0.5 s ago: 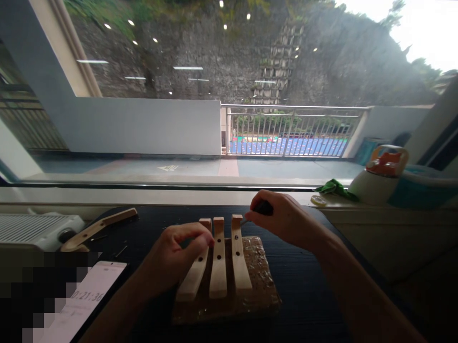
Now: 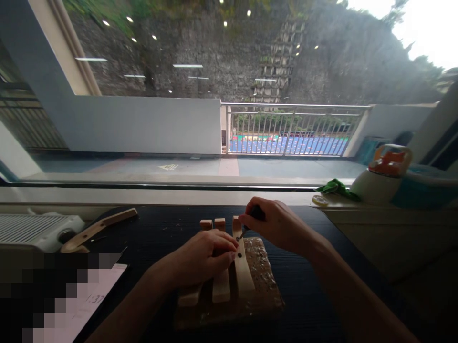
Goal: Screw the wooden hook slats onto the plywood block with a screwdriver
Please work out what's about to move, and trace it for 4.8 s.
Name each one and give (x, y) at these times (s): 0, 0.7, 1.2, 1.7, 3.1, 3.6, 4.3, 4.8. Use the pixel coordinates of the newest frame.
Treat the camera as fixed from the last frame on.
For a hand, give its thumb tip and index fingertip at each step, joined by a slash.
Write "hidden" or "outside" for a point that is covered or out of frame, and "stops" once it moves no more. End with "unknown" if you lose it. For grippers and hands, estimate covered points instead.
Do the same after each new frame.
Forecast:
right hand: (242, 218)/(250, 219) (242, 218)/(248, 220) (243, 218)/(249, 221) (236, 213)/(241, 214) (244, 215)/(242, 213) (245, 214)/(247, 213) (244, 213)/(248, 215) (246, 215)/(246, 218)

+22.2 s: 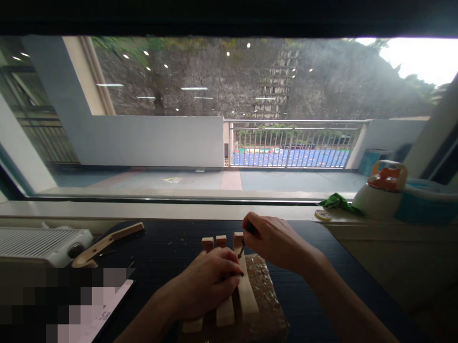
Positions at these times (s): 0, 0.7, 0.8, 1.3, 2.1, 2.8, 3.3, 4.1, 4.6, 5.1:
black-handled screwdriver: (248, 236) (245, 234) (244, 234) (246, 231) (246, 233) (245, 232) (244, 236) (252, 227) (250, 237) (248, 240)
plywood block with three wooden hook slats: (232, 296) (232, 297) (232, 296) (232, 296) (232, 296) (232, 296) (232, 296) (232, 296) (229, 307) (229, 308)
left hand: (239, 277)/(250, 280) (238, 272)/(245, 283) (237, 271)/(244, 283) (236, 272)/(244, 282) (235, 274)/(245, 283) (236, 272)/(243, 284) (236, 273)/(244, 283) (237, 276)/(245, 286) (240, 281)/(248, 292) (238, 280)/(248, 293)
right hand: (248, 232)/(247, 230) (244, 226)/(246, 229) (243, 227)/(241, 229) (241, 223)/(248, 228) (243, 225)/(249, 229) (242, 223)/(250, 230) (245, 229)/(245, 232) (251, 225)/(250, 227) (251, 232)/(251, 236) (248, 235)/(248, 240)

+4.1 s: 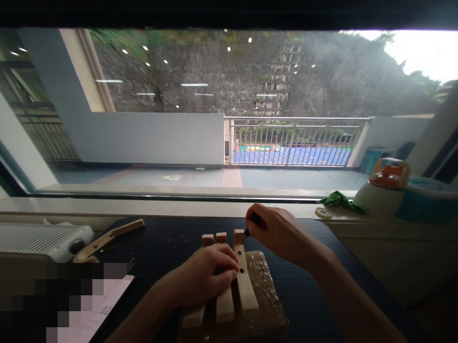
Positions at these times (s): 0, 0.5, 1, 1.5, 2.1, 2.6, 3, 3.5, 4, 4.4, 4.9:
black-handled screwdriver: (253, 224) (250, 235) (248, 237) (247, 234) stops
plywood block with three wooden hook slats: (232, 293) (229, 304) stops
right hand: (251, 222)/(250, 224) (251, 229)/(251, 234) (248, 232)/(248, 237) (241, 224)/(247, 229) (244, 226)/(246, 229) (243, 228)/(241, 225) (242, 226)/(248, 227) (244, 226)/(245, 227) (246, 227)/(238, 222) (246, 224)/(249, 226) (241, 226)/(241, 226)

